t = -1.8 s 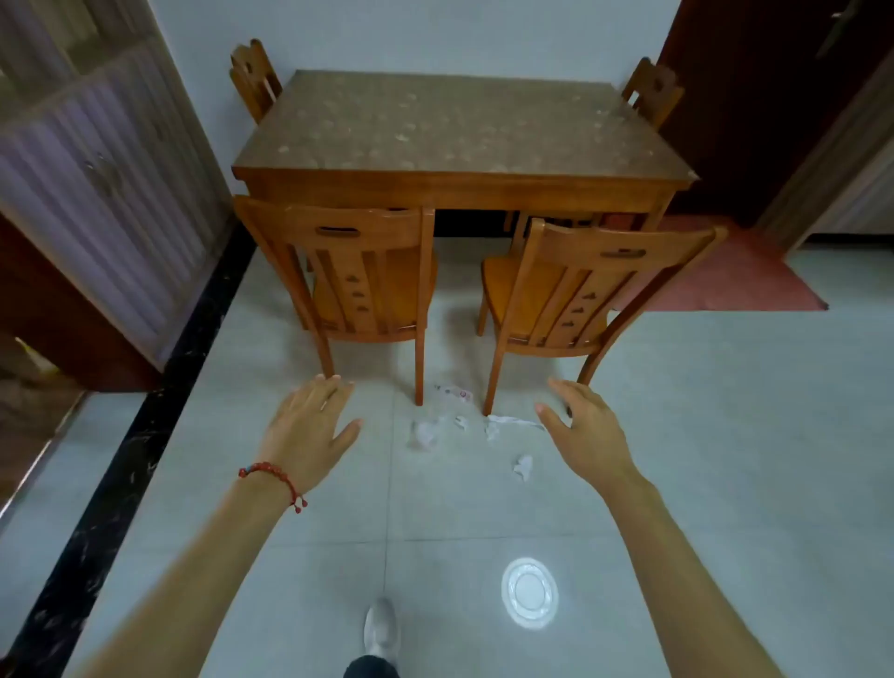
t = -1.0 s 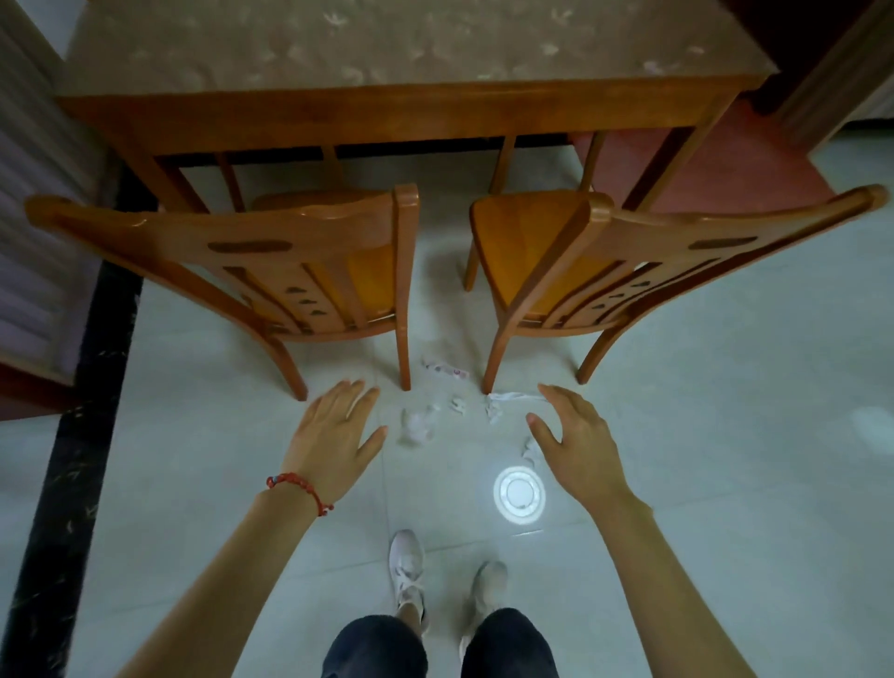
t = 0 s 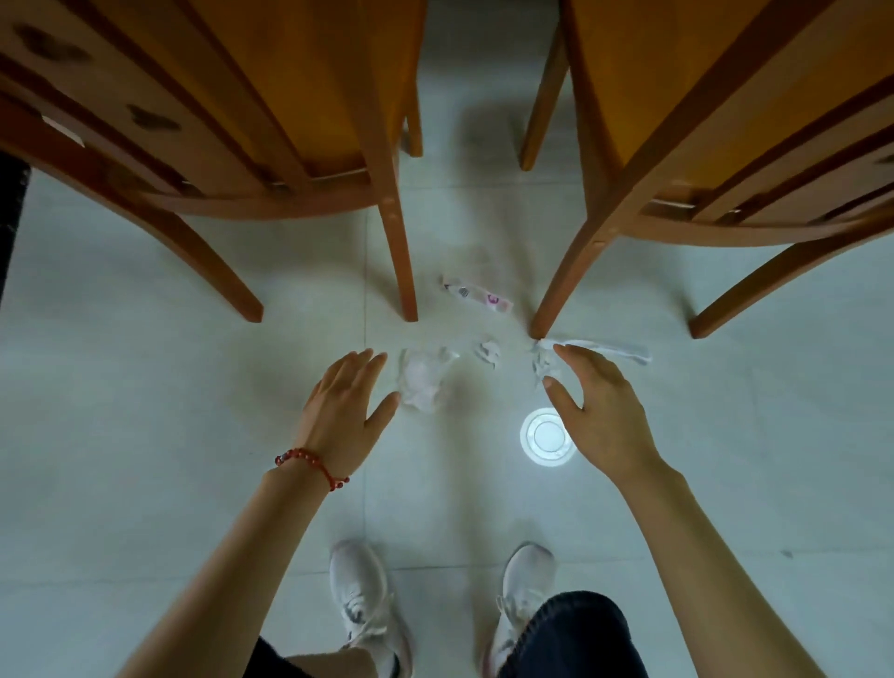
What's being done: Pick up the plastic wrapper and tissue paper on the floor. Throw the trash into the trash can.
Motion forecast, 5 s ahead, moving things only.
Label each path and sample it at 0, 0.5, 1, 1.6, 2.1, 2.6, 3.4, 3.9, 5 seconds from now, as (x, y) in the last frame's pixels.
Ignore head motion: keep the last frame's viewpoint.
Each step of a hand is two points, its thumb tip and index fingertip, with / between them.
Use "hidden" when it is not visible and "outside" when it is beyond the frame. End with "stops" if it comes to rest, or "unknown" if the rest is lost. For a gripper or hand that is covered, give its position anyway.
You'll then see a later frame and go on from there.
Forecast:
crumpled clear plastic wrapper: (423, 377) (423, 377) (425, 379) (410, 373) (403, 381) (400, 415) (136, 441) hidden hidden
small crumpled white tissue: (487, 352) (487, 352) (487, 352) (487, 352) (484, 353) (486, 373) (456, 304) hidden hidden
left hand: (395, 390)/(380, 351) (414, 366)/(389, 346) (428, 367)/(411, 372) (407, 363)/(397, 373) (396, 367)/(390, 376) (391, 400)/(376, 417) (69, 385)/outside unknown
right hand: (544, 380)/(556, 346) (506, 372)/(512, 350) (503, 377)/(506, 356) (480, 359)/(488, 341) (483, 356)/(480, 350) (477, 373)/(477, 370) (426, 310)/(427, 276) unknown

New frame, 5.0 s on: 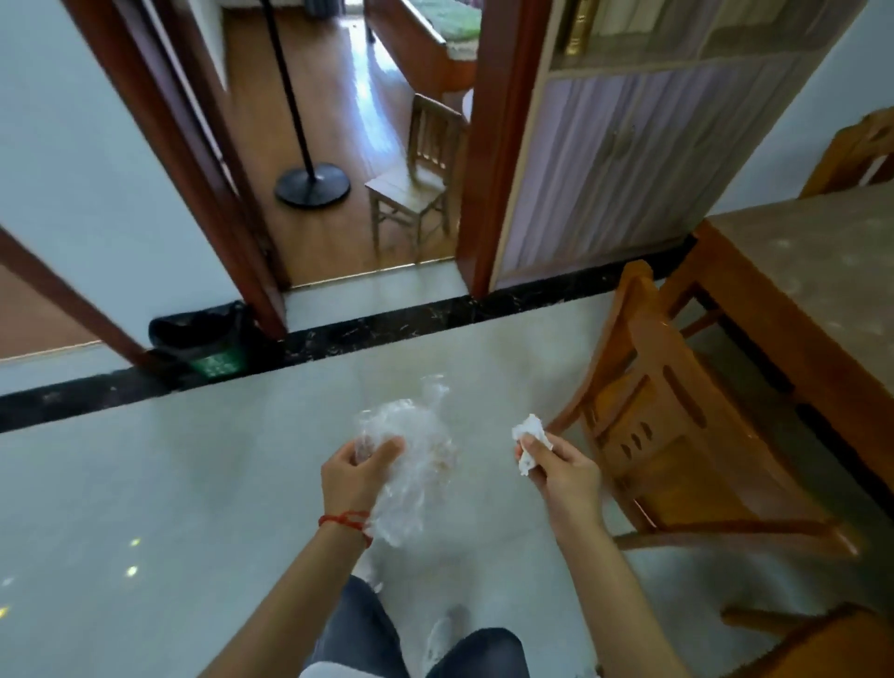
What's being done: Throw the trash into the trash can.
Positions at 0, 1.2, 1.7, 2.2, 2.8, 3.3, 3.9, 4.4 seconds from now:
crumpled clear plastic wrapper: (408, 461) (27, 472) (63, 342) (54, 283) (108, 295) (147, 307) (175, 308) (175, 308)
small crumpled white tissue: (529, 440) (98, 401) (116, 260) (96, 209) (145, 238) (177, 258) (182, 264) (174, 277)
left hand: (399, 438)/(373, 461) outside (19, 319)/outside (21, 258)/(0, 269) (84, 271)/(81, 285) (131, 291)/(130, 294) (145, 299)/(144, 307) (141, 309)/(136, 304)
right hand: (519, 438)/(524, 431) (132, 402)/(145, 396) (140, 275)/(145, 274) (124, 230)/(126, 230) (164, 256)/(165, 258) (196, 277)/(192, 273) (200, 281)/(198, 277) (187, 293)/(184, 294)

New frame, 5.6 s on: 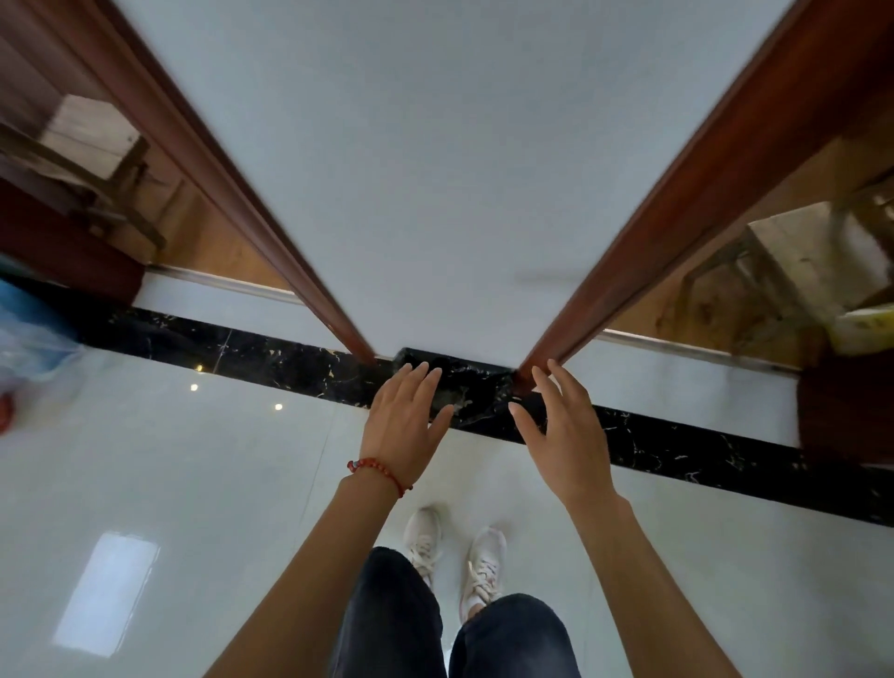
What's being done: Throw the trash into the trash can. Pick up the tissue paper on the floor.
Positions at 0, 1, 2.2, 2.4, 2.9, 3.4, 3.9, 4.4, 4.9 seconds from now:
left hand: (450, 400)/(436, 361) (621, 467)/(632, 407) outside outside outside outside unknown
right hand: (513, 402)/(535, 367) (734, 549)/(790, 517) outside outside outside unknown

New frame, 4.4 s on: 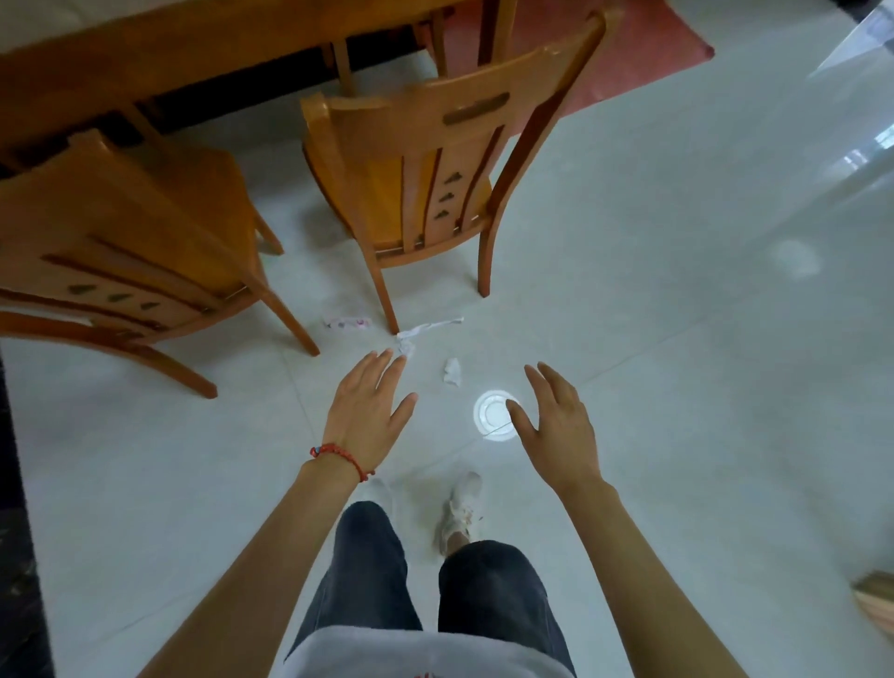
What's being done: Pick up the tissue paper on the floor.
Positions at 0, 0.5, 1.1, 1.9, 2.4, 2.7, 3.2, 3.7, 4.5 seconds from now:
crumpled white tissue: (407, 348) (407, 348) (407, 348) (410, 348) (414, 365) (416, 371) (411, 372) (416, 381) (379, 331)
larger crumpled white tissue: (453, 372) (453, 372) (453, 372) (453, 372) (453, 372) (450, 369) (444, 372) (456, 373) (443, 326)
left hand: (414, 389)/(399, 350) (411, 352)/(402, 329) (412, 366)/(406, 352) (415, 353)/(409, 341) (419, 361)/(415, 365) (420, 366)/(417, 373) (415, 367)/(413, 373) (420, 376)/(419, 378) (386, 323)/(383, 326)
right hand: (511, 401)/(529, 366) (478, 367)/(491, 346) (461, 378)/(468, 363) (456, 377)/(462, 365) (448, 378)/(455, 364) (445, 379)/(447, 358) (442, 372)/(441, 369) (452, 372)/(452, 369) (436, 320)/(438, 315)

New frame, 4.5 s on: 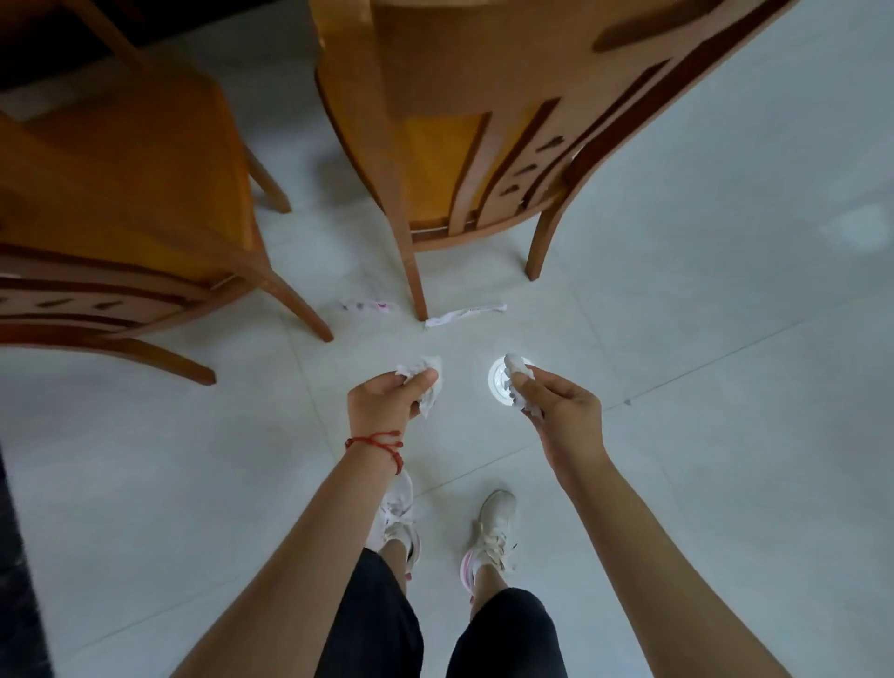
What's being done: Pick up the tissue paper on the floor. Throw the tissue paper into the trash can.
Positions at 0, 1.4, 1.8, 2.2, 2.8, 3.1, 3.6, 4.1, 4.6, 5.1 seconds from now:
crumpled white tissue: (425, 383) outside outside outside outside outside outside outside outside outside
larger crumpled white tissue: (518, 380) (120, 435) outside outside outside outside outside outside outside outside
left hand: (435, 372)/(433, 381) (25, 590)/(39, 617) outside outside outside outside unknown
right hand: (512, 377)/(514, 367) (62, 452)/(58, 438) outside outside outside outside outside outside outside outside

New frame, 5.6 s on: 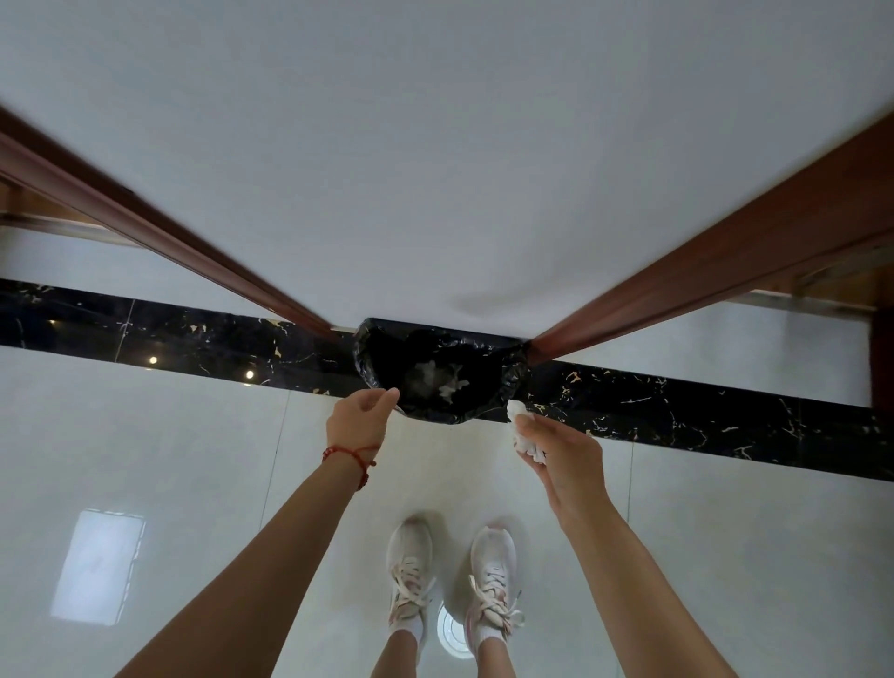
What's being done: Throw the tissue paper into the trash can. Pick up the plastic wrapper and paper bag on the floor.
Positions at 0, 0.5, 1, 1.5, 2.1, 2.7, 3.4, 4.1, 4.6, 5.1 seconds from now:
larger crumpled white tissue: (525, 429) (460, 376) (459, 399) (459, 399) hidden hidden hidden hidden hidden hidden
left hand: (395, 387)/(389, 393) (364, 419)/(371, 418) (373, 442)/(363, 421) (396, 589)/(366, 485) outside/(679, 643) unknown
right hand: (514, 419)/(512, 418) (463, 376)/(466, 382) (487, 422)/(507, 389) (606, 578)/(630, 478) outside unknown

